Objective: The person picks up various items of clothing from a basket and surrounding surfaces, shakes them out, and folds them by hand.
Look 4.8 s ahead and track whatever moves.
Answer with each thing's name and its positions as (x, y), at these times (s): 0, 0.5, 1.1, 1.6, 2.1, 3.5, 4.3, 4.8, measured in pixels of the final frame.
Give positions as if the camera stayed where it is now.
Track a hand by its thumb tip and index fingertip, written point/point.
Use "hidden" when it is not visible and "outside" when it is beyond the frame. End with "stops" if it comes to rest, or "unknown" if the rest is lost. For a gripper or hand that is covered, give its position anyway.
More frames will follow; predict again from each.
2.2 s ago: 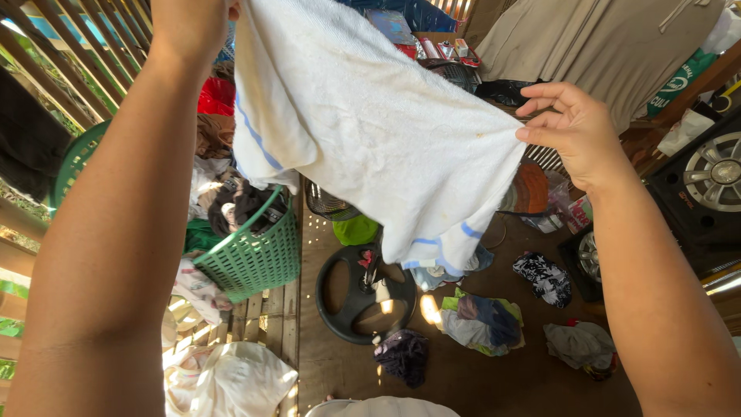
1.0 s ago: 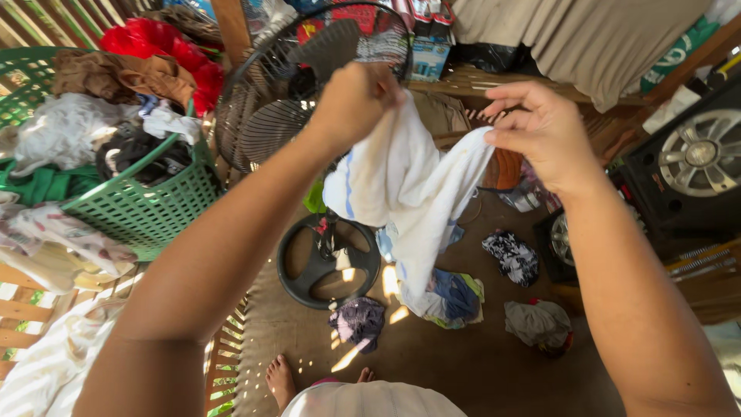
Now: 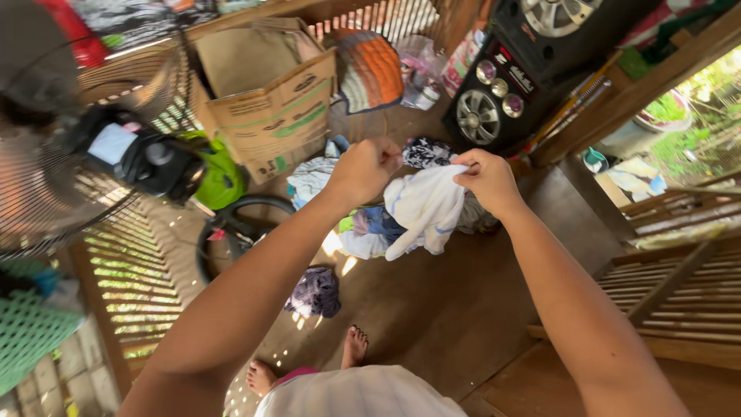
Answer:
white towel with blue stripes: (428, 206) (492, 186) (452, 231) stops
left hand: (400, 160)/(396, 159) (433, 170)/(432, 168) (437, 166)/(437, 158) (375, 169)/(370, 140) (224, 199)/(188, 149) outside outside outside
right hand: (455, 179)/(453, 162) (528, 166)/(531, 154) (520, 178)/(521, 157) (440, 175)/(435, 148) (268, 188)/(236, 149) outside outside outside

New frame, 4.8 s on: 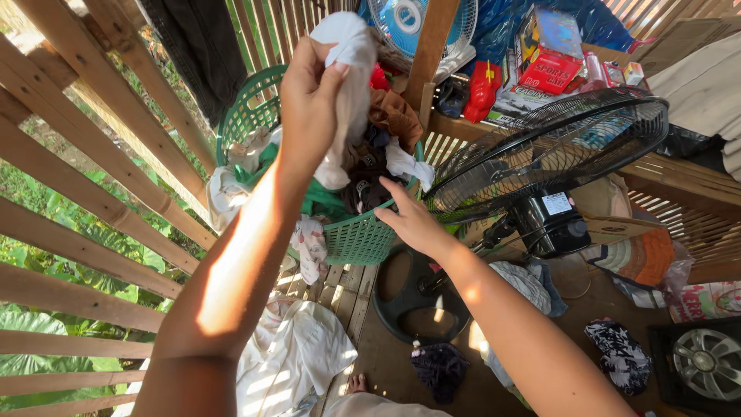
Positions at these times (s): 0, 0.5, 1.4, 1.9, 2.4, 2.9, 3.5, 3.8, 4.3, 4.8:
white shirt with gray lettering: (345, 93) (463, 139) (646, 331) (703, 394) outside outside outside (740, 355) (702, 348) outside
left hand: (343, 65)/(334, 66) (496, 58)/(475, 42) (616, 219)/(580, 224) (677, 306)/(662, 297) (735, 410)/outside (632, 300)/(642, 309) (674, 265)/(700, 245) (629, 277)/(659, 221) (582, 273)/(596, 209) (664, 355)/(624, 258)
right hand: (377, 213)/(381, 177) (476, 171)/(465, 156) outside outside outside outside outside outside outside (707, 353)/(702, 296)

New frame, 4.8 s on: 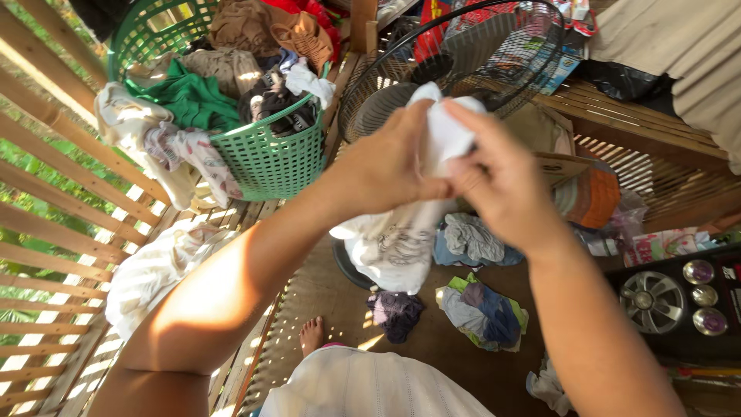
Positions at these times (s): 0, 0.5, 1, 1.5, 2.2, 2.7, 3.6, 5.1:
white shirt with gray lettering: (405, 220) (326, 220) (209, 148) (130, 194) (143, 222) (122, 244) (154, 233) (154, 233)
white shirt with yellow print: (133, 133) (133, 133) (133, 133) (133, 133) (133, 133) (133, 133) (144, 125) (370, 154)
left hand: (445, 185)/(424, 103) (349, 138)/(354, 132) (66, 61)/(71, 39) (126, 219)/(95, 181) (174, 247)/(147, 216) (187, 222)/(185, 223) (131, 96)/(111, 99) (356, 68)/(361, 75)
right hand: (454, 163)/(452, 112) (373, 214)/(376, 157) (321, 206)/(315, 190) (195, 172)/(179, 154) (213, 213)/(200, 186) (209, 196)/(203, 169) (235, 147)/(229, 113) (422, 175)/(423, 163)

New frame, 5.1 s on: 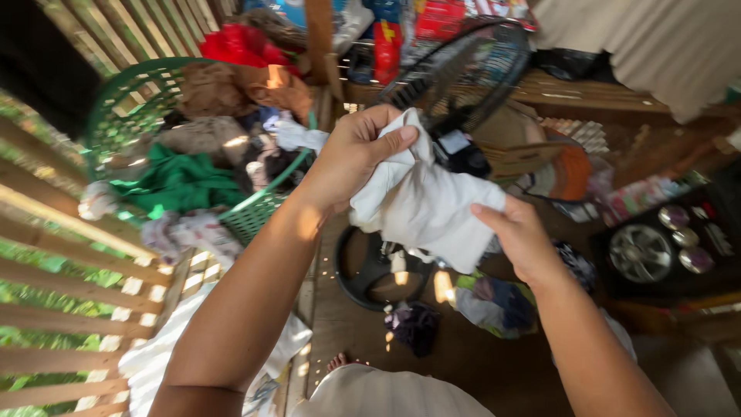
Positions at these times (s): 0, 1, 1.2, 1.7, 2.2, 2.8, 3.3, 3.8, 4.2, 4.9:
white shirt with yellow print: (423, 203) (590, 256) (562, 254) (527, 267) (550, 262) (490, 241) (447, 199) (377, 278) (289, 323) (215, 343)
left hand: (414, 133)/(416, 137) (532, 258)/(527, 236) (486, 225)/(478, 216) (598, 225)/(579, 224) (505, 268)/(506, 240) (383, 237)/(383, 221) (331, 213)/(322, 196) (319, 223)/(298, 183) (289, 262)/(263, 248) (192, 314)/(161, 304)
right hand: (475, 207)/(467, 195) (697, 227)/(689, 218) (663, 250)/(668, 247) (586, 245)/(578, 211) (656, 197)/(653, 195) (615, 247)/(613, 236) (573, 203)/(582, 194) (442, 189)/(437, 173) (299, 242)/(290, 227) (267, 271)/(252, 255)

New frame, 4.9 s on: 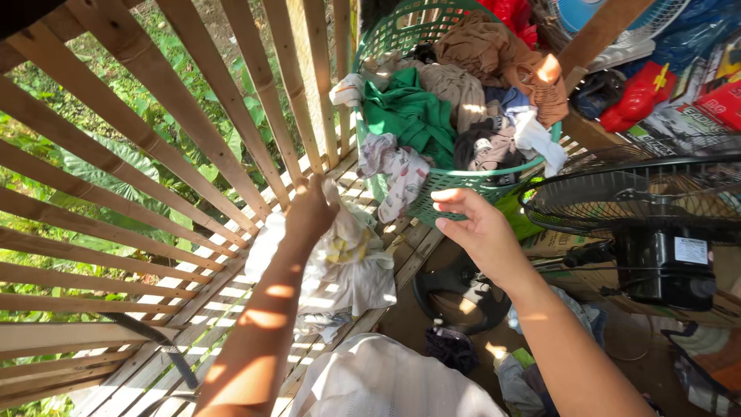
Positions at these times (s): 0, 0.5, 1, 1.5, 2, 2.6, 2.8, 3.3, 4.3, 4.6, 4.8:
white shirt with yellow print: (342, 235) (343, 233) (364, 246) stops
small white garment with orange and blue print: (535, 136) (535, 136) (535, 136) (552, 156) (573, 96) (635, 31) (618, 20) (702, 143) (586, 339) (587, 367) (591, 357)
left hand: (338, 199)/(325, 174) (351, 241)/(339, 216) (410, 169)/(415, 141) (530, 155)/(543, 137) (579, 75)/(559, 82) outside outside outside (559, 304)/(570, 323) (595, 324)/(620, 342) (628, 325)/(675, 346)
right hand: (438, 224)/(436, 202) (428, 228)/(424, 205) (477, 216)/(476, 192) (556, 232)/(566, 203) (600, 242)/(615, 213) (591, 115)/(620, 91) (622, 89)/(622, 74) outside (625, 348)/(654, 321) (599, 385)/(601, 357) (583, 384)/(569, 368)

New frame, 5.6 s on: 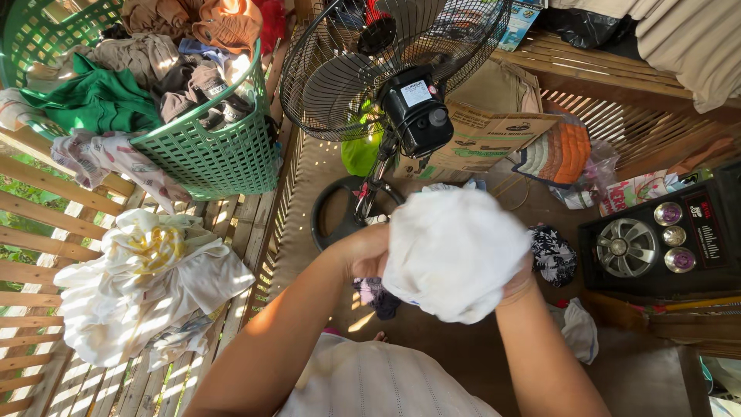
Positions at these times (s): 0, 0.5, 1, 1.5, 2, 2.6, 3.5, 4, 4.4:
small white garment with orange and blue print: (455, 255) (442, 243) (409, 242) (349, 272) (386, 243) (395, 217) (370, 169) (388, 240) (398, 232)
left hand: (411, 224)/(424, 233) (408, 207)/(418, 208) (397, 215)/(385, 220) (404, 193)/(374, 204) (318, 132)/(350, 163) (343, 143)/(416, 184) (278, 83)/(283, 93) (343, 150)/(327, 139) (373, 159)/(380, 181)
right hand: (503, 228)/(459, 204) (515, 212)/(503, 190) (479, 223)/(461, 208) (381, 258)/(367, 243) (441, 160)/(409, 170) (464, 166)/(412, 151) (439, 235)/(451, 219) (459, 212)/(446, 221) (471, 175)/(412, 170)

